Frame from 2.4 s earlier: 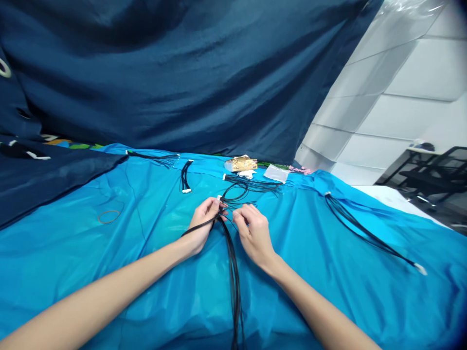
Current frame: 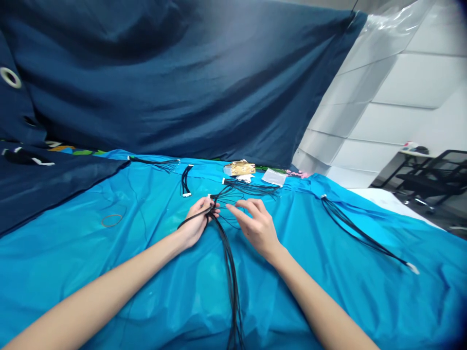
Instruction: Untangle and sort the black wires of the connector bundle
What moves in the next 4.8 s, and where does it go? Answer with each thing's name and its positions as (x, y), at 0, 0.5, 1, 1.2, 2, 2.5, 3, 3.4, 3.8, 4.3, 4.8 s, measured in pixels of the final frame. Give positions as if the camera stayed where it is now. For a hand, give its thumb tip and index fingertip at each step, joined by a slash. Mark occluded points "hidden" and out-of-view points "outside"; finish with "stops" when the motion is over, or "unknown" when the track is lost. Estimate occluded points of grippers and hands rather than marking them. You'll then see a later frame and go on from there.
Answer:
black wire bundle with white connectors: (214, 214) (216, 215) (220, 220) (220, 220) (218, 219) (221, 220) (221, 219) (216, 216) (216, 216) (219, 219) (223, 220)
left hand: (213, 200)/(215, 205) (212, 201)/(214, 204) (220, 207)/(222, 209) (220, 210)/(222, 209) (219, 210)/(220, 207) (222, 210)/(223, 209) (223, 213)/(223, 210) (218, 208)/(218, 207) (217, 207)/(216, 207) (219, 204)/(222, 209) (224, 207)/(229, 211)
right hand: (237, 217)/(226, 208) (228, 225)/(221, 220) (226, 226)/(222, 222) (228, 225)/(223, 222) (231, 229)/(223, 223) (228, 229)/(222, 229) (229, 226)/(223, 222) (250, 204)/(246, 201) (283, 192)/(285, 175) (241, 218)/(233, 198) (233, 218)/(228, 222)

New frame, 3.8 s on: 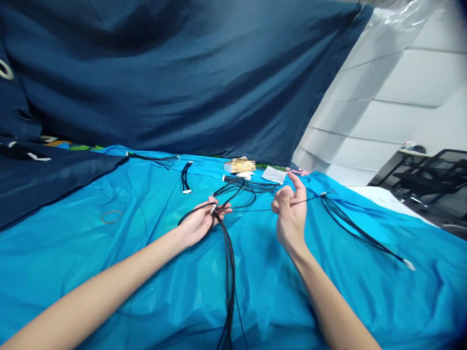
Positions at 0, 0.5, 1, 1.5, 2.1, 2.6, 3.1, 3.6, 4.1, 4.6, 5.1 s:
black wire bundle with white connectors: (217, 213) (220, 215) (224, 217) (224, 218) stops
left hand: (217, 203)/(217, 203) (220, 201)/(223, 206) (225, 203)/(230, 208) (228, 204)/(231, 209) (228, 204)/(231, 211) (228, 205)/(231, 213) (223, 205)/(227, 211) (226, 204)/(230, 212) stops
right hand: (285, 189)/(287, 172) (243, 214)/(235, 194) (234, 215)/(229, 218) (233, 216)/(228, 219) (234, 213)/(230, 224) (234, 211)/(230, 222) (233, 211)/(230, 222) (237, 211)/(235, 226) (233, 211)/(233, 227) stops

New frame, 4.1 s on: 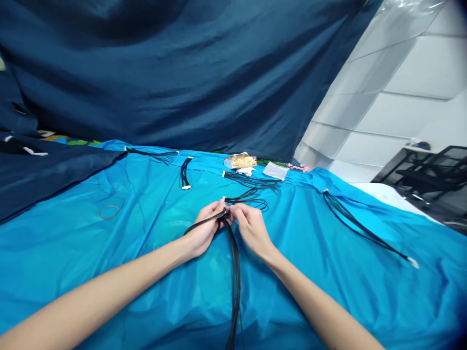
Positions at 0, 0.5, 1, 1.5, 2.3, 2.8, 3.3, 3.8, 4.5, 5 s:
left hand: (226, 200)/(230, 210) (228, 200)/(231, 211) (228, 201)/(232, 211) (229, 204)/(233, 210) (217, 198)/(218, 198) (218, 202)/(219, 199) (220, 203)/(219, 200) (218, 199)/(220, 200) (224, 198)/(228, 205) (223, 198)/(227, 203)
right hand: (234, 207)/(233, 223) (233, 206)/(234, 223) (232, 204)/(234, 221) (230, 205)/(232, 222) (232, 219)/(223, 217) (230, 222)/(221, 221) (227, 216)/(223, 212) (271, 186)/(266, 180) (237, 209)/(233, 209) (235, 209)/(234, 212)

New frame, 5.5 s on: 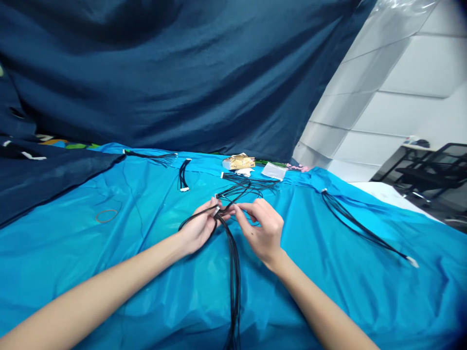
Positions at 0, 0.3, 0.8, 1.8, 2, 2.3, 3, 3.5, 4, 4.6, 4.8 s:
right hand: (237, 208)/(236, 211) (257, 203)/(258, 202) (259, 198)/(257, 196) (230, 209)/(229, 211) (231, 208)/(229, 211) (230, 207)/(229, 215) (236, 208)/(228, 200) (237, 226)/(224, 225) (231, 221)/(226, 225) (222, 227)/(217, 225) (220, 229)/(215, 227)

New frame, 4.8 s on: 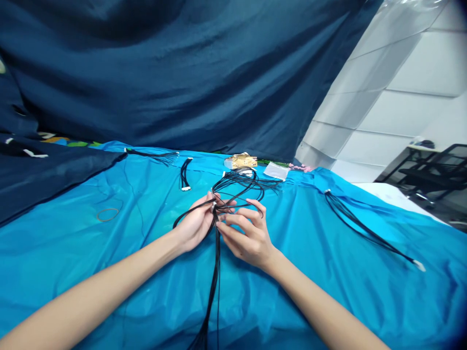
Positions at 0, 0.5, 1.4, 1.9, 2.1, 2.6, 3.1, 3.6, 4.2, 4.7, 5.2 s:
black wire bundle with white connectors: (215, 209) (218, 212) (222, 214) (222, 214) (224, 217) (216, 213) (220, 216) (220, 217) (220, 214) (221, 218) (223, 217)
left hand: (216, 196)/(221, 198) (219, 204)/(222, 202) (225, 209)/(229, 206) (227, 214)/(229, 209) (229, 217)/(231, 213) (219, 211)/(220, 207) (222, 215)/(223, 209) (222, 214)/(224, 209) (221, 211)/(224, 207) (224, 213)/(226, 211) (227, 210)/(226, 212)
right hand: (223, 230)/(217, 228) (224, 228)/(217, 227) (234, 227)/(225, 223) (236, 216)/(235, 211) (236, 213)/(231, 201) (238, 229)/(227, 223) (228, 225)/(222, 222) (226, 224)/(220, 221) (255, 201)/(249, 198) (261, 205)/(256, 197) (239, 212)/(236, 212)

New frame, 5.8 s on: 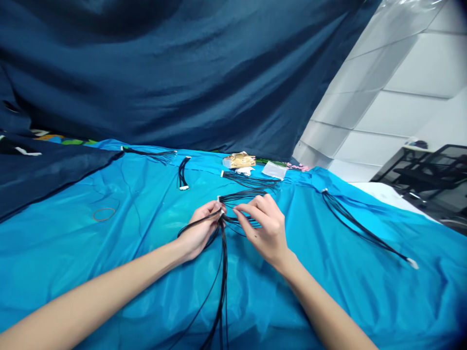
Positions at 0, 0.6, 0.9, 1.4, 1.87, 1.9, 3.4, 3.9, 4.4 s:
left hand: (226, 209)/(225, 211) (226, 208)/(225, 212) (229, 208)/(229, 214) (232, 211)/(229, 219) (225, 209)/(224, 208) (224, 208)/(223, 207) (221, 202)/(223, 208) (219, 198)/(222, 206) (218, 198)/(222, 205)
right hand: (238, 211)/(235, 211) (240, 211)/(235, 211) (236, 213)/(233, 212) (234, 213)/(231, 213) (236, 217)/(229, 209) (234, 220)/(227, 212) (242, 211)/(238, 213) (244, 209)/(243, 215) (245, 208)/(245, 216)

